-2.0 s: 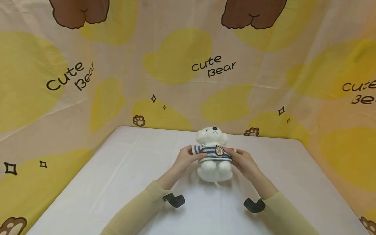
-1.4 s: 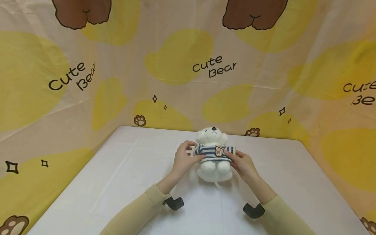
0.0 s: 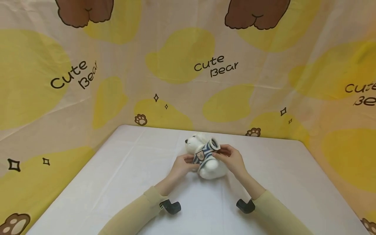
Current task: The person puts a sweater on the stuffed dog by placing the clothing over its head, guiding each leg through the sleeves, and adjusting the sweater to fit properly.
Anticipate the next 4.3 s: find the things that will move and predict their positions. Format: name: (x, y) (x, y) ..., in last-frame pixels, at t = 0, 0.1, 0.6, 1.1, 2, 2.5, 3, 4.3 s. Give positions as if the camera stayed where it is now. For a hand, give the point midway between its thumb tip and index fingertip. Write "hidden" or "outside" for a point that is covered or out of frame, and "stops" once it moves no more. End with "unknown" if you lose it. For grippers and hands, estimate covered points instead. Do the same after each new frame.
blue and white striped sweater: (205, 153) (204, 154) (201, 154) (201, 157) (204, 158) (206, 157) (207, 158) (204, 163)
left hand: (196, 162) (196, 164) (191, 166) (192, 148) (195, 152) (199, 161) (201, 170) (198, 155)
right hand: (213, 151) (212, 151) (209, 152) (208, 156) (210, 170) (210, 161) (211, 159) (211, 164)

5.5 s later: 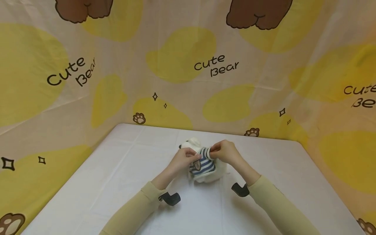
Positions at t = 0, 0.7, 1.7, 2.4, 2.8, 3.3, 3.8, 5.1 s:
left hand: (197, 157) (198, 161) (200, 162) (201, 162) (201, 164) (201, 167) (201, 167) (201, 163)
right hand: (209, 154) (208, 160) (208, 162) (212, 160) stops

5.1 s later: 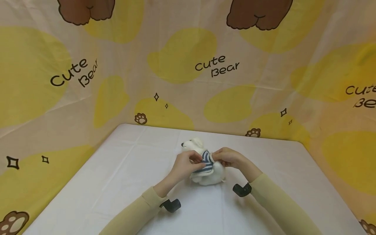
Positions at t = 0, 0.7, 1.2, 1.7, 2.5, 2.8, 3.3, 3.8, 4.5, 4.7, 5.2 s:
blue and white striped sweater: (205, 166) (205, 167) (203, 169) (202, 168) (202, 164) (200, 165) (201, 168) (199, 168) (196, 168) (193, 166) (192, 165)
left hand: (202, 163) (199, 166) (195, 173) (192, 171) (194, 166) (199, 158) (198, 159) (192, 160) (189, 158) (189, 157) (193, 153)

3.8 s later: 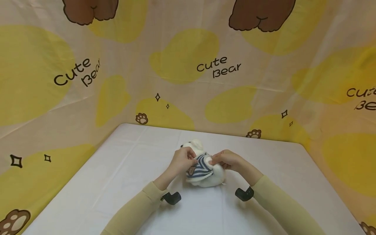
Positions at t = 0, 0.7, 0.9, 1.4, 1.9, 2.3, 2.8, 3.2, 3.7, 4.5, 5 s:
white stuffed dog: (204, 166) (205, 166) (205, 166) (204, 167) (203, 167) (202, 166) (203, 165) (212, 166) (222, 168) (222, 167) (221, 171)
blue and white striped sweater: (200, 168) (197, 168) (194, 166) (193, 165) (194, 164) (193, 164) (195, 163) (210, 153) (225, 157) (223, 157) (233, 162)
left hand: (193, 160) (190, 158) (190, 157) (194, 153) (193, 150) (185, 158) (191, 158) (202, 149) (218, 158) (217, 162) (229, 163)
right hand: (210, 163) (209, 161) (210, 161) (207, 156) (205, 164) (205, 154) (206, 152) (214, 157) (233, 154) (231, 158) (239, 157)

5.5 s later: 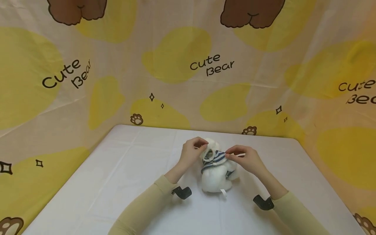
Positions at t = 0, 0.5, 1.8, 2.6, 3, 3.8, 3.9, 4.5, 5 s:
blue and white striped sweater: (214, 159) (215, 160) (220, 161) stops
left hand: (207, 146) (207, 154) (210, 151) (214, 150) (214, 151) (218, 158) (218, 159) (218, 161) (216, 163)
right hand: (224, 156) (226, 161) (234, 166) (235, 167) (235, 175) (229, 165) (226, 164) (225, 165) (223, 165)

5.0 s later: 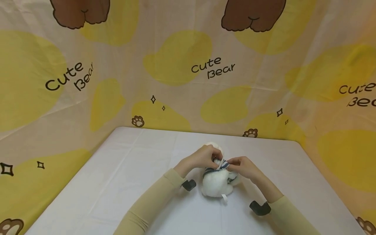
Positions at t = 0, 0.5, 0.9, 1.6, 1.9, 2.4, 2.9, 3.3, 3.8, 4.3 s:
left hand: (217, 165) (216, 165) (216, 165) (215, 162) (214, 160) (213, 160) (216, 160) (216, 164) (215, 162) (209, 158)
right hand: (224, 167) (223, 166) (223, 165) (225, 167) (226, 170) (229, 175) (224, 169) (224, 169) (225, 171) (227, 177)

